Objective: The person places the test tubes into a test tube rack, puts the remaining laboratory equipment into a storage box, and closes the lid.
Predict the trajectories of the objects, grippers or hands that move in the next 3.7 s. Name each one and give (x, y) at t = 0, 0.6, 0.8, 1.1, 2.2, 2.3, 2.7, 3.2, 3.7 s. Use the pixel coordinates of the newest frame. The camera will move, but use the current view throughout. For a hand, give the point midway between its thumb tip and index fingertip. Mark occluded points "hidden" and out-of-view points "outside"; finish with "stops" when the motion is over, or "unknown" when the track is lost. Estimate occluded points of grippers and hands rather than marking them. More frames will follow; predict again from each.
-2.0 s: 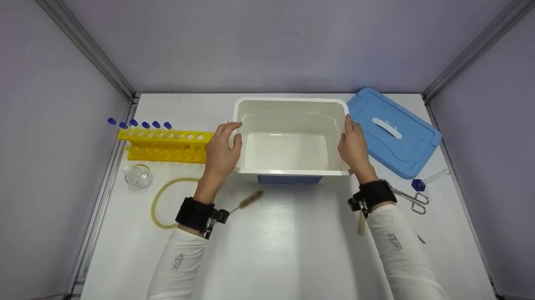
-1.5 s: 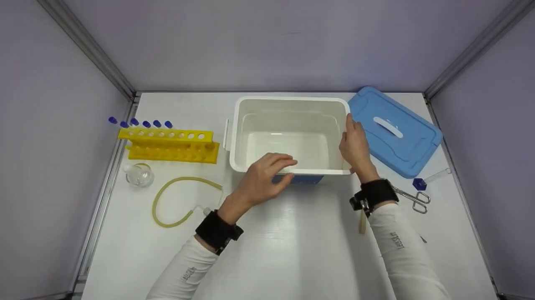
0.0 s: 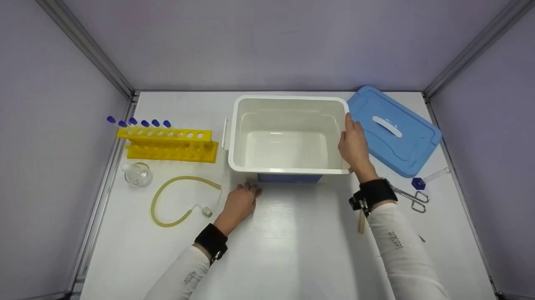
test tube brush with wire handle: (255, 193) (263, 194) (271, 192) (279, 192) (287, 160) (286, 153) (283, 132) (279, 131) hidden
left hand: (257, 190) (267, 192) (274, 191) (281, 190) (299, 157) (299, 150) (295, 130) (287, 130) unknown

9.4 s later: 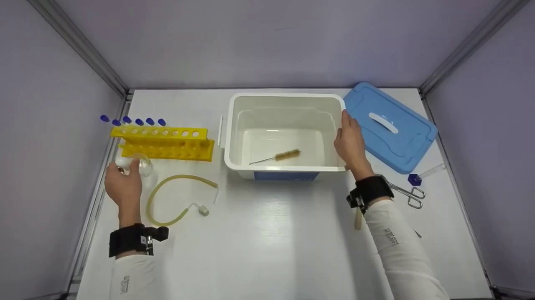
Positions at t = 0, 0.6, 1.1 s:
glass alcohol lamp with white cap: (137, 166) (136, 146) hidden
left hand: (133, 160) (129, 140) unknown

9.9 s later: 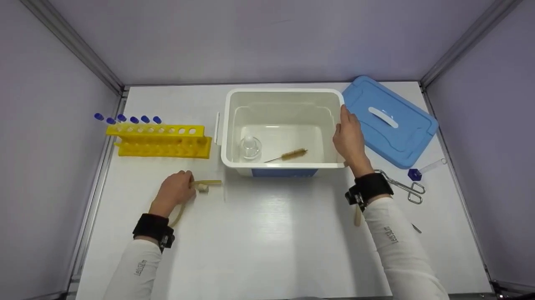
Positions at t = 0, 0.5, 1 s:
left hand: (193, 184) (190, 174) unknown

